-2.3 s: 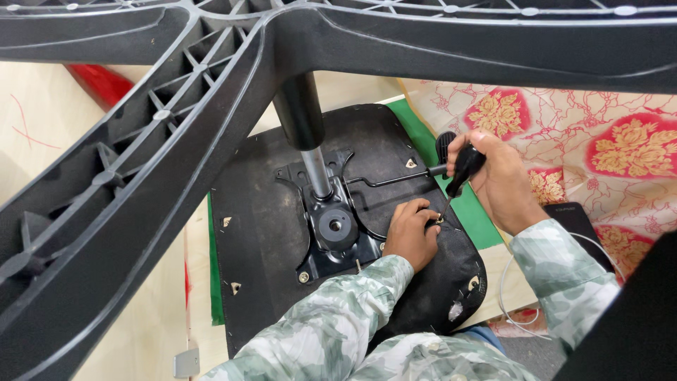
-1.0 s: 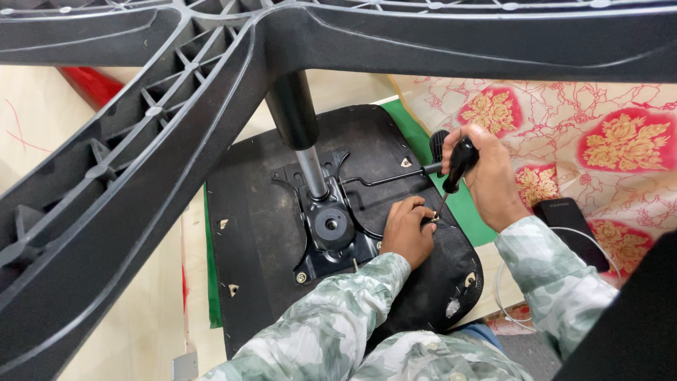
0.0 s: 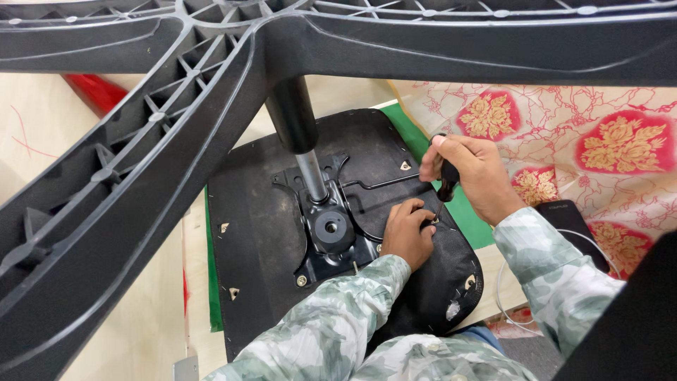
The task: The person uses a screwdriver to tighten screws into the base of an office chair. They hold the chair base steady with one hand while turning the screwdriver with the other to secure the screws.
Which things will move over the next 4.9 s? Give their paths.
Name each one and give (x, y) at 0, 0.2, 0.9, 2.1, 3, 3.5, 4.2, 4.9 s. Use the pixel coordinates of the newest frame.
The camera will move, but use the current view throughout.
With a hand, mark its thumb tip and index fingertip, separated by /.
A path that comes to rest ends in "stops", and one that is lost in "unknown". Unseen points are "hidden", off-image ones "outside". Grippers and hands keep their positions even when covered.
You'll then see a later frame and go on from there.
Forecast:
right hand: (441, 142)/(430, 163) (448, 125)/(440, 155) (456, 144)/(461, 154) (444, 139)/(453, 151) (462, 147)/(467, 154) (473, 135)/(454, 153) (456, 127)/(456, 147) (456, 149)/(461, 159)

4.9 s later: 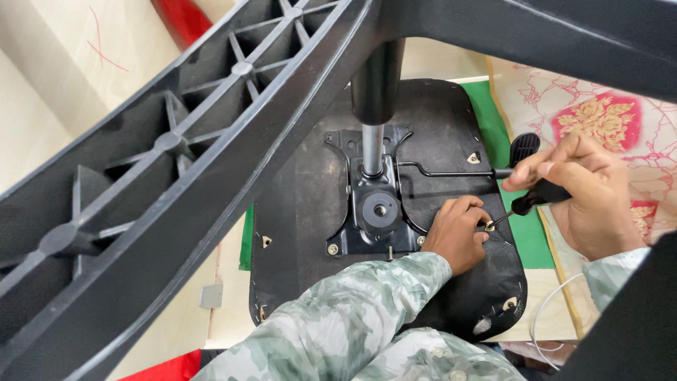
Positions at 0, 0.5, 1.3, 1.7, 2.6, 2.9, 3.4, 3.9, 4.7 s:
black-handled screwdriver: (530, 200) (526, 197) (539, 201) (523, 198) (510, 198) (521, 197) (527, 183) (531, 197) (522, 191)
right hand: (550, 166)/(554, 179) (564, 155)/(536, 169) (598, 137)/(565, 175) (558, 163)/(535, 169) (507, 163)/(500, 173) (533, 160)/(516, 163) (571, 135)/(540, 148) (548, 162)/(548, 167) (556, 154)/(533, 158)

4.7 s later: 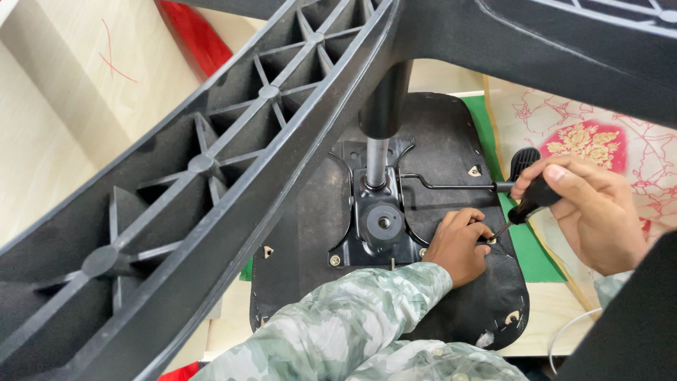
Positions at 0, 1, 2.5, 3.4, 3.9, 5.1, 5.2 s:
black-handled screwdriver: (525, 208) (530, 212) (530, 214) stops
right hand: (558, 174)/(536, 176) (580, 152)/(543, 189) (572, 155)/(541, 188) (548, 183)/(557, 185) (580, 155)/(550, 188) (561, 157)/(532, 188) (572, 149)/(546, 187)

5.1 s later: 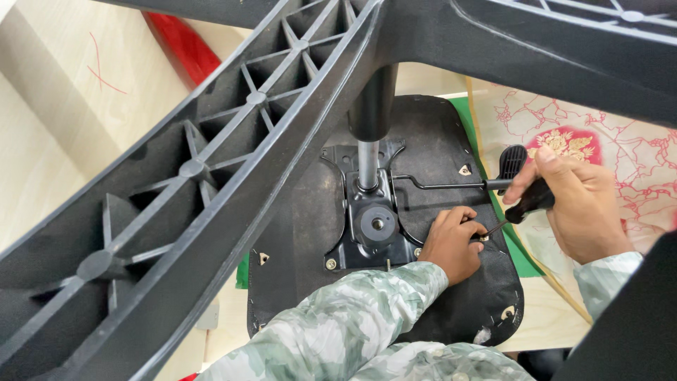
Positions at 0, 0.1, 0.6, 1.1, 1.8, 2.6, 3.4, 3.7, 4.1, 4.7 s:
black-handled screwdriver: (521, 208) (524, 208) (528, 212) (519, 228) (528, 216) (527, 221) (532, 220) (526, 216) (522, 215) (516, 214)
right hand: (546, 152)/(520, 183) (556, 143)/(533, 181) (571, 174)/(536, 179) (529, 193)/(538, 212) (580, 163)/(549, 181) (543, 180)/(513, 179) (555, 188)/(546, 194) (542, 176)/(537, 180) (569, 154)/(539, 187) (532, 186)/(537, 197)

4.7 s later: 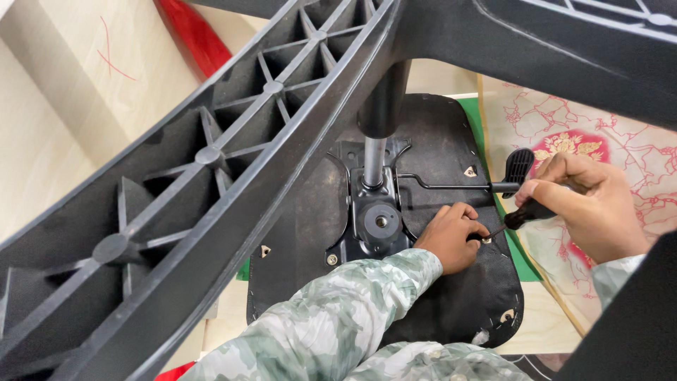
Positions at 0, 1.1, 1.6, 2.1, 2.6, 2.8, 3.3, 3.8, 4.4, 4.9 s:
black-handled screwdriver: (521, 216) (532, 209) (528, 220) (526, 214) (519, 211) (514, 211) stops
right hand: (539, 189)/(543, 199) (573, 163)/(547, 168) (535, 188)/(548, 206) (572, 151)/(538, 184) (555, 168)/(523, 180) (530, 183)/(516, 190) (520, 165)/(511, 182) (542, 156)/(531, 180) stops

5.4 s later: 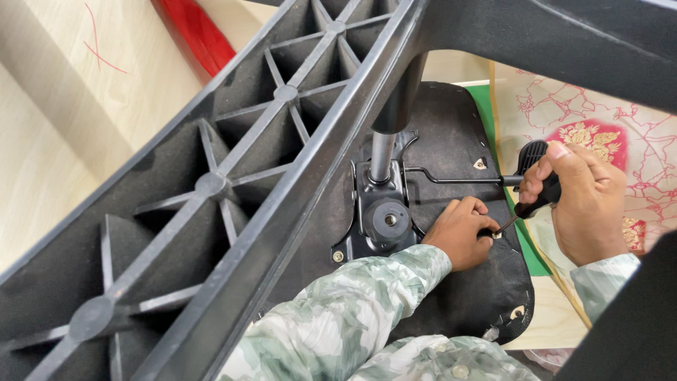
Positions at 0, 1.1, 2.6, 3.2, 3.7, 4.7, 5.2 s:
right hand: (558, 151)/(543, 176) (558, 151)/(542, 174) (582, 131)/(557, 178) (557, 167)/(529, 174) (535, 169)/(529, 185) (556, 153)/(536, 175) (559, 174)/(541, 184)

